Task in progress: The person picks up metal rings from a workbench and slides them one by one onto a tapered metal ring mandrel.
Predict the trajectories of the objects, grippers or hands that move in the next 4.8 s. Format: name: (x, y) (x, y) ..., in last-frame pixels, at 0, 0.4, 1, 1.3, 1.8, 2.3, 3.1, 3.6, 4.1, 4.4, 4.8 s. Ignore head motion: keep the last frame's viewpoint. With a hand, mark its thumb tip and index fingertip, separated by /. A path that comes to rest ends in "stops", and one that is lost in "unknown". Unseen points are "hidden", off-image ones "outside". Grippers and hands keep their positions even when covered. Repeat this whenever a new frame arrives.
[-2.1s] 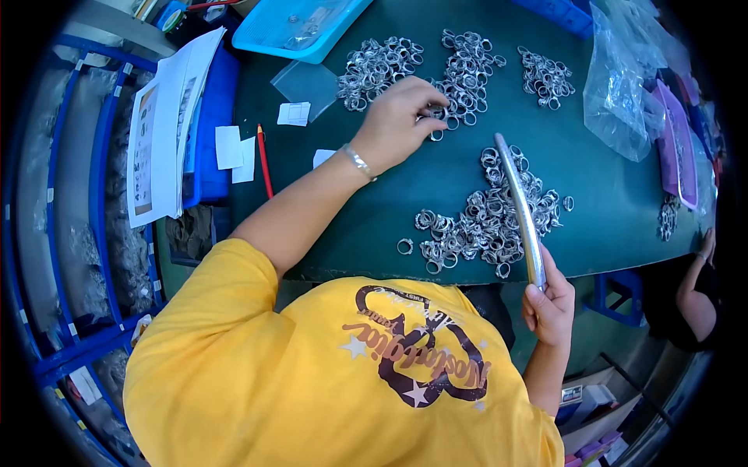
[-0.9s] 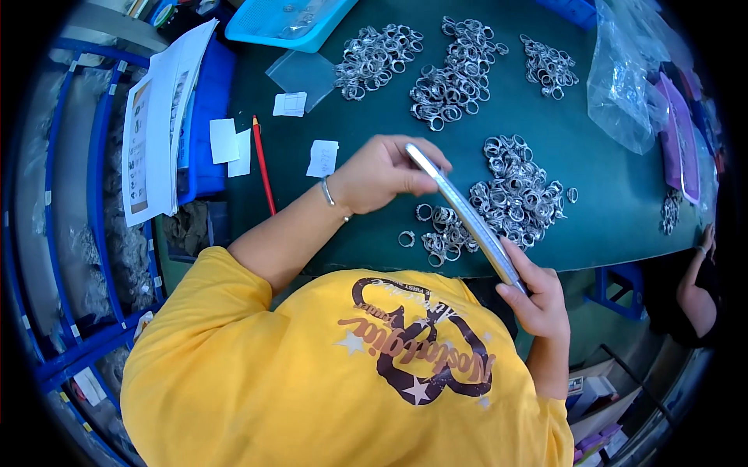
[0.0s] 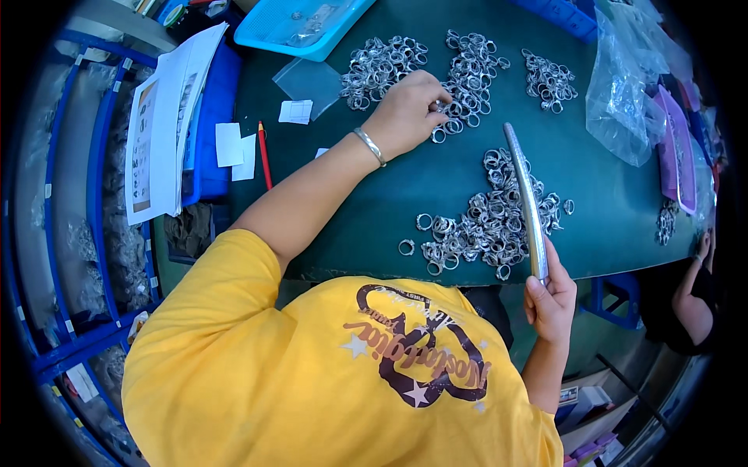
tapered metal ring mandrel: (529, 201) (520, 204) (471, 221) (460, 220) (504, 217) (521, 203) (461, 216) (517, 208) (527, 213) (521, 217) (489, 220)
silver metal ring: (424, 221) (423, 225) (424, 158) (449, 204) (421, 116) hidden hidden hidden hidden hidden hidden
silver metal ring: hidden hidden (454, 188) (454, 188) (454, 188) (452, 189) (452, 195) (437, 98) hidden hidden hidden
silver metal ring: hidden hidden hidden hidden hidden hidden hidden hidden (439, 235) (438, 198) (430, 162)
left hand: (445, 117)/(449, 100) (416, 234)/(421, 221) (429, 170)/(435, 141) (440, 216)/(449, 167) (431, 132)/(430, 102) (451, 206)/(448, 191) (440, 214)/(452, 185) (437, 110)/(440, 91) (438, 251)/(447, 231) (439, 204)/(447, 196) (426, 168)/(440, 151)
right hand: (529, 279)/(541, 237) (525, 284)/(537, 241) (497, 298)/(505, 251) (492, 292)/(496, 245) (517, 293)/(525, 250) (526, 281)/(537, 240) (493, 287)/(497, 240) (523, 286)/(535, 243) (526, 291)/(541, 248) (519, 296)/(534, 253) (504, 302)/(516, 257)

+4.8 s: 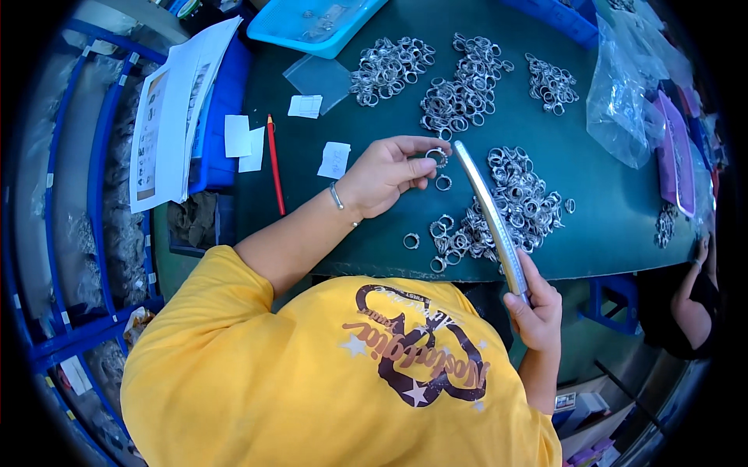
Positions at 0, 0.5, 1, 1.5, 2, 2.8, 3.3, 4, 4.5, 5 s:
tapered metal ring mandrel: (492, 216) (462, 227) (462, 216) (527, 192) (603, 175) (597, 162) (595, 162) (598, 156) (600, 165) (576, 186)
silver metal ring: (436, 158) (451, 209) (453, 197) (393, 111) (388, 98) hidden hidden hidden hidden hidden
left hand: (432, 163)/(445, 147) (448, 231)/(458, 206) (449, 210)/(457, 192) (362, 105)/(394, 107) (376, 97)/(386, 87) (447, 263)/(473, 241) (448, 222)/(453, 204) (448, 197)/(446, 185) (455, 201)/(453, 192) (445, 190)/(442, 180)
right hand: (507, 297)/(519, 253) (495, 302)/(495, 255) (491, 296)/(494, 247) (532, 273)/(539, 231) (566, 225)/(595, 208) (562, 215)/(589, 195) (560, 215)/(587, 193) (564, 218)/(590, 197) (569, 220)/(597, 200) (530, 261)/(566, 229)

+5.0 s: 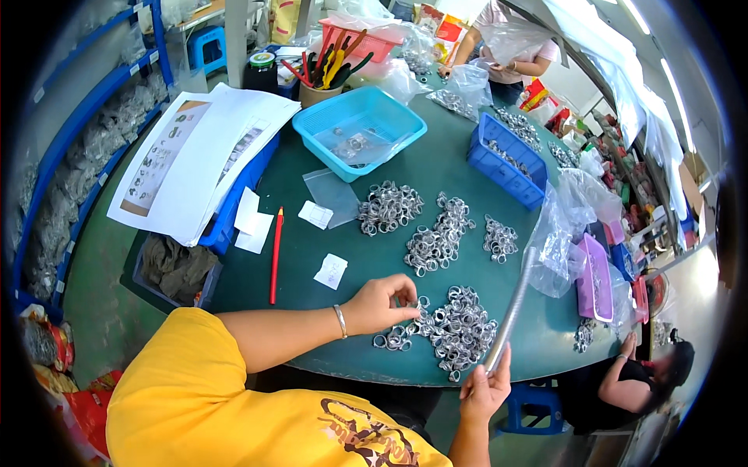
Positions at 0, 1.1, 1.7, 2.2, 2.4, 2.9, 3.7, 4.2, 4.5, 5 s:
tapered metal ring mandrel: (514, 311) (425, 338) (545, 328) (525, 316) (523, 315) (447, 329) (418, 332) (455, 333) (489, 320) (473, 325)
silver metal ring: (418, 308) (410, 273) hidden hidden hidden hidden hidden hidden hidden hidden
silver metal ring: hidden (425, 300) (425, 300) (420, 288) (418, 283) (412, 270) (419, 323) (404, 246) (406, 265) hidden
left hand: (415, 313)/(413, 304) (398, 269)/(406, 263) (382, 175)/(381, 175) (428, 302)/(417, 294) (420, 297)/(407, 293) (402, 268)/(412, 254) (411, 332)/(424, 316) (405, 259)/(410, 240) (400, 267)/(404, 258) (412, 315)/(410, 310)
right hand: (478, 366)/(505, 342) (428, 401)/(445, 369) (505, 363)/(528, 353) (490, 356)/(512, 341) (489, 356)/(512, 340) (441, 390)/(456, 362) (425, 392)/(439, 361) (453, 390)/(468, 362) (472, 373)/(487, 350) (463, 379)/(477, 354)

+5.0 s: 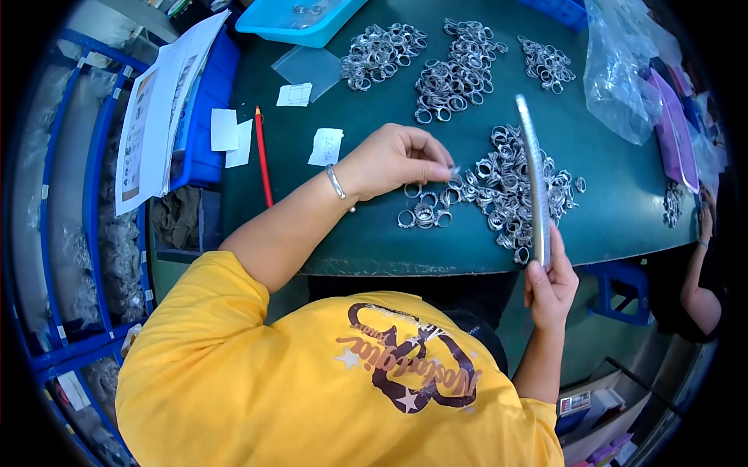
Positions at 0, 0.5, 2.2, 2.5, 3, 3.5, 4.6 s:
tapered metal ring mandrel: (536, 181) (495, 205) (593, 163) (531, 178) (502, 212) (468, 202) (574, 159)
silver metal ring: (453, 173) (438, 131) hidden hidden hidden hidden hidden
silver metal ring: hidden hidden hidden (440, 182) (443, 135) (463, 197) hidden
left hand: (444, 176)/(442, 170) (425, 124)/(444, 130) (430, 187)/(423, 176) (431, 188)/(426, 180) (432, 138)/(441, 121) (449, 211)/(474, 172) (446, 180)/(447, 177)
right hand: (532, 262)/(550, 223) (510, 290)/(523, 246) (603, 194)/(593, 169) (545, 269)/(554, 221) (522, 303)/(531, 256) (492, 291)/(503, 239) (589, 224)/(583, 185)

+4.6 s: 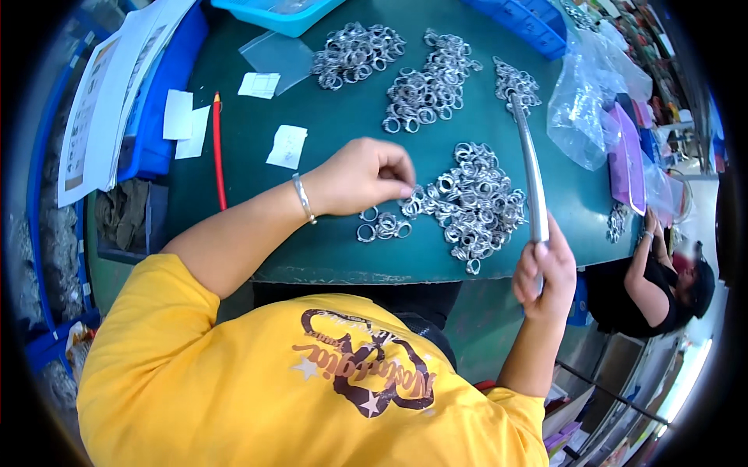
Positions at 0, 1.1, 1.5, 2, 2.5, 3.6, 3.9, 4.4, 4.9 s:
tapered metal ring mandrel: (534, 183) (444, 201) (567, 167) hidden hidden (547, 169) (427, 217) (402, 215) (415, 228)
silver metal ring: (417, 190) (412, 155) hidden hidden hidden hidden hidden hidden hidden
silver metal ring: hidden hidden hidden hidden hidden (364, 147) (369, 154) (393, 202) (411, 222)
left hand: (407, 191)/(408, 188) (407, 168)/(416, 144) (325, 97)/(327, 79) (340, 96)/(340, 74) (410, 200)/(411, 178) (350, 139)/(361, 143) (355, 155)/(363, 133) (385, 214)/(390, 162) (402, 218)/(411, 198)
right hand: (543, 243)/(539, 206) (472, 282)/(478, 236) (533, 212)/(559, 194) (532, 208)/(548, 185) (518, 191)/(545, 158) (516, 232)/(539, 202) (449, 302)/(458, 260) (435, 297)/(441, 252) (446, 310)/(446, 266)

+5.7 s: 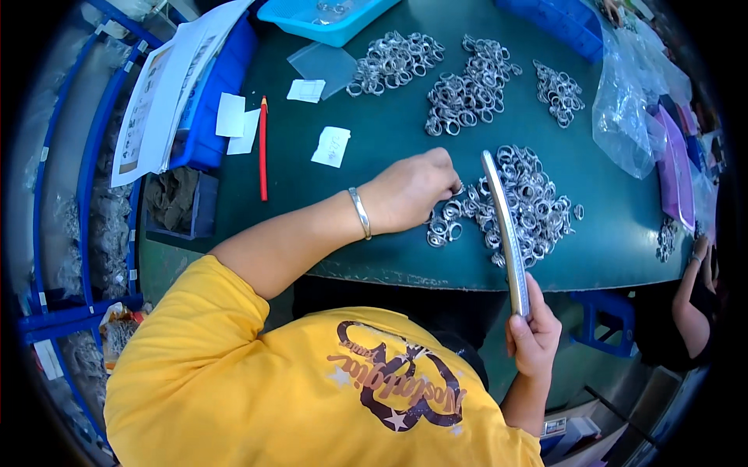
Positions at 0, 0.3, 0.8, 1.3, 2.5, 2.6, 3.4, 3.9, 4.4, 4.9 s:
tapered metal ring mandrel: (508, 233) (508, 231) (468, 222) (475, 226) (492, 240) (482, 230) (518, 241) (518, 240) (478, 234) (467, 229)
silver metal ring: (458, 189) (456, 172) (464, 210) (473, 210) hidden hidden hidden hidden hidden hidden
silver metal ring: hidden hidden hidden hidden (474, 184) (478, 209) (355, 83) hidden hidden hidden
silver metal ring: hidden (423, 214) (423, 214) (423, 214) (423, 214) (423, 214) (423, 214) (438, 205) (444, 142) (463, 208)
left hand: (447, 197)/(448, 191) (454, 180)/(453, 176) (456, 228)/(473, 200) (466, 227)/(479, 199) (472, 190)/(481, 178) (471, 222)/(483, 203) (358, 90)/(355, 74) (440, 198)/(444, 190) (439, 151)/(455, 135) (453, 229)/(470, 205)
right hand: (513, 317)/(525, 276) (513, 314)/(525, 275) (486, 310)/(500, 263) (499, 322)/(506, 274) (504, 323)/(520, 280) (495, 319)/(511, 273) (519, 322)/(530, 284) (518, 325)/(530, 285) (491, 322)/(506, 278) (487, 317)/(501, 271)

